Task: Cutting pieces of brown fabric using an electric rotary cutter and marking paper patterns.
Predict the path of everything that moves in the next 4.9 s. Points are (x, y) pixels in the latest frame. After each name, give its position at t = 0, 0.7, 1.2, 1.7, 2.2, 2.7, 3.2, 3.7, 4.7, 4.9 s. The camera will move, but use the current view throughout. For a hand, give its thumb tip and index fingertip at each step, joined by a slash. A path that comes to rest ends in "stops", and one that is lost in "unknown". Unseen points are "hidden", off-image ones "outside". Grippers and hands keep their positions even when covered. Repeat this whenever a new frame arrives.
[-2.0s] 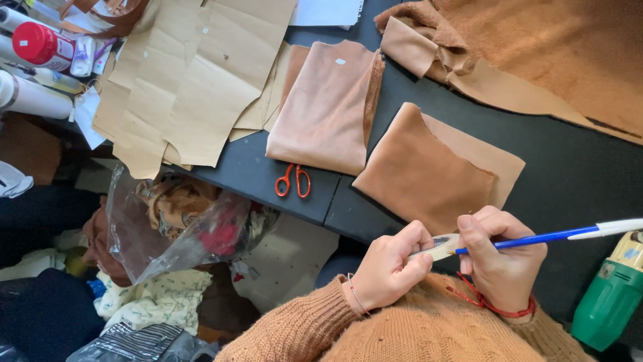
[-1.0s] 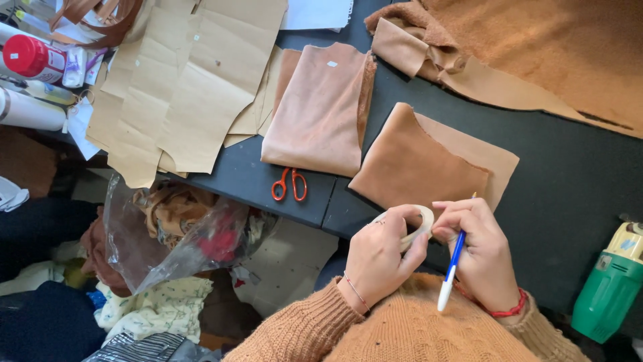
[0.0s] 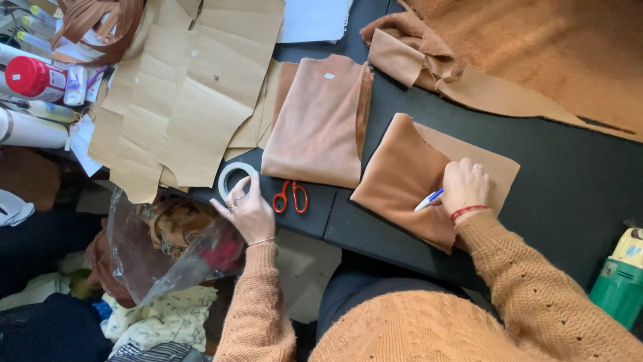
roll of masking tape: (238, 182) (262, 185) stops
blue and white pen: (432, 198) (545, 227) (507, 230) (527, 227) stops
small folded brown fabric piece: (427, 181) (458, 117) (308, 109) stops
large brown fleece fabric: (537, 60) (537, 60) (537, 60) (537, 60) outside outside (608, 48) (531, 70) (500, 73) (497, 75)
green electric rotary cutter: (620, 280) (620, 280) (620, 280) outside outside outside (576, 217) (494, 204) (505, 154) (502, 153)
brown fabric scrap strip: (412, 57) (412, 57) (412, 57) (412, 57) (446, 83) (429, 166) (380, 229) (385, 232) (381, 201) (379, 203)
left hand: (262, 186)/(263, 174) (420, 126)/(403, 117) (328, 171)/(304, 162) (539, 90)/(564, 47) (546, 97)/(540, 92) (480, 181)/(475, 176) (358, 272)/(347, 262) (337, 266)/(341, 273) (403, 189)/(410, 173) (402, 190)/(408, 176)
right hand: (440, 192)/(453, 181) (527, 218)/(538, 224) (517, 235)/(526, 228) (634, 266)/outside outside outside (574, 243)/(585, 226) (498, 232)/(502, 209) (514, 184)/(517, 159) (514, 183)/(511, 156)

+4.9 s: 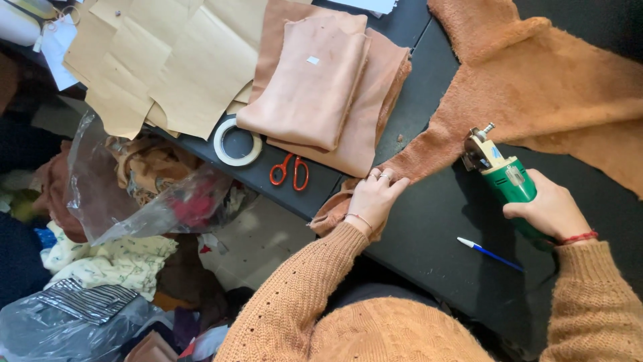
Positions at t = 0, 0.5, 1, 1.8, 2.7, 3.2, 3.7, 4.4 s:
small folded brown fabric piece: (306, 77) (306, 77) (306, 77) (322, 85) (394, 38) stops
larger folded brown fabric piece: (373, 109) (373, 109) (373, 109) (394, 100) (466, 94) stops
large brown fleece fabric: (553, 88) (544, 88) (569, 124) (569, 124) (569, 124) outside outside outside
green electric rotary cutter: (507, 179) (479, 157) (510, 163) (452, 216) (452, 182) stops
brown fabric scrap strip: (367, 196) (369, 195) (271, 187) hidden hidden hidden hidden hidden
left hand: (395, 190)/(406, 177) (388, 193)/(392, 186) (238, 184)/(239, 177) (363, 173)/(393, 149) (576, 182)/(575, 174) outside outside outside
right hand: (511, 212)/(516, 184) (493, 192)/(492, 157) (466, 109)/(460, 121) (435, 248)/(475, 233) (597, 292)/(617, 284) outside outside outside

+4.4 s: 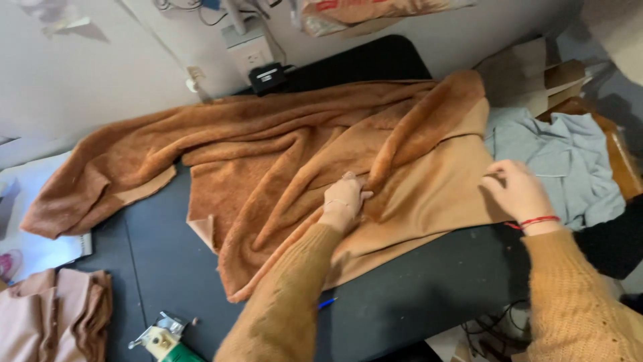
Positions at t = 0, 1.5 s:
large brown fleece fabric: (321, 181) (348, 135)
left hand: (367, 198)/(362, 179) (211, 192)/(207, 187)

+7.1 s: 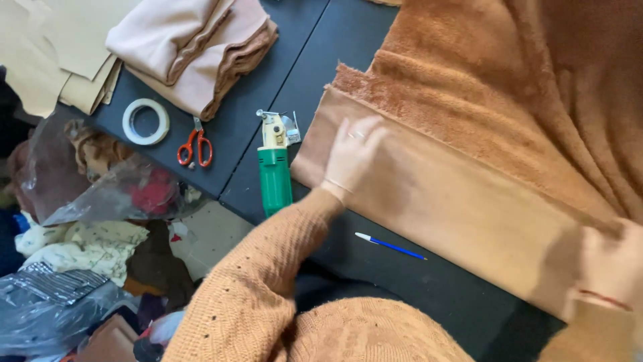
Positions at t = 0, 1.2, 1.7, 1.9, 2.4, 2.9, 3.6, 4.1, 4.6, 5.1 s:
blue and white pen: (391, 246) hidden hidden hidden (215, 133) outside (20, 17) outside outside (172, 15)
large brown fleece fabric: (492, 131) (286, 120) stops
long kraft paper pattern: (85, 30) outside outside outside outside outside outside outside outside (152, 81)
left hand: (374, 147)/(381, 132) (92, 96)/(87, 102) (73, 73)/(66, 62) (69, 84)/(58, 60) (68, 86)/(71, 65) (77, 102)/(79, 85) (47, 93)/(47, 79) (79, 93)/(86, 85) (68, 82)/(79, 80) (98, 71)/(114, 68)

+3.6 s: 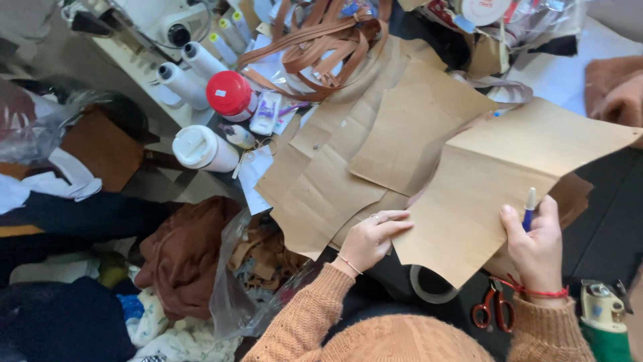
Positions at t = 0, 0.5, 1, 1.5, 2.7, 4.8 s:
blue and white pen: (528, 213) (577, 186) (576, 79) outside outside outside
green electric rotary cutter: (605, 320) (605, 320) (605, 320) (605, 320) (589, 344) (570, 321)
long kraft paper pattern: (502, 176) (479, 157) (455, 156) outside outside hidden
bunch of kraft paper patterns: (337, 166) (337, 166) (337, 166) (337, 166) (337, 166) (348, 175)
left hand: (391, 234)/(411, 227) (378, 219)/(381, 209) (366, 207)/(368, 203) (515, 240)/(515, 232) (595, 327)/(620, 311) (366, 238)/(377, 219)
right hand: (510, 210)/(519, 200) (549, 182)/(583, 154) (558, 99)/(551, 72) outside outside (612, 319)/(602, 305)

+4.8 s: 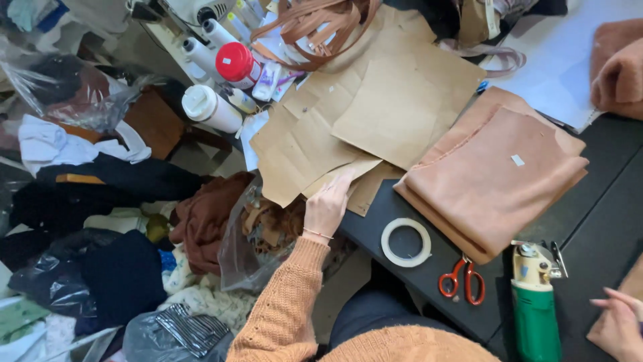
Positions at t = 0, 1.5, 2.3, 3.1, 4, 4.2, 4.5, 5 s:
blue and white pen: (625, 300) (392, 155) (357, 123) (416, 154) (364, 144) (365, 132) (364, 130) (363, 126)
bunch of kraft paper patterns: (332, 126) (317, 112) (311, 108) (321, 123) (326, 79) (320, 90) (315, 100) (313, 105)
left hand: (345, 187)/(354, 168) (280, 158)/(296, 143) (282, 151)/(293, 139) (326, 174)/(330, 164) (288, 110)/(309, 91) (297, 115)/(309, 99) (312, 134)/(316, 107) (311, 137)/(318, 104)
right hand: (590, 287)/(583, 273) (377, 140)/(383, 133) (344, 128)/(346, 108) (405, 141)/(421, 127) (351, 124)/(363, 130) (347, 120)/(355, 123) (359, 106)/(357, 111) (359, 104)/(359, 107)

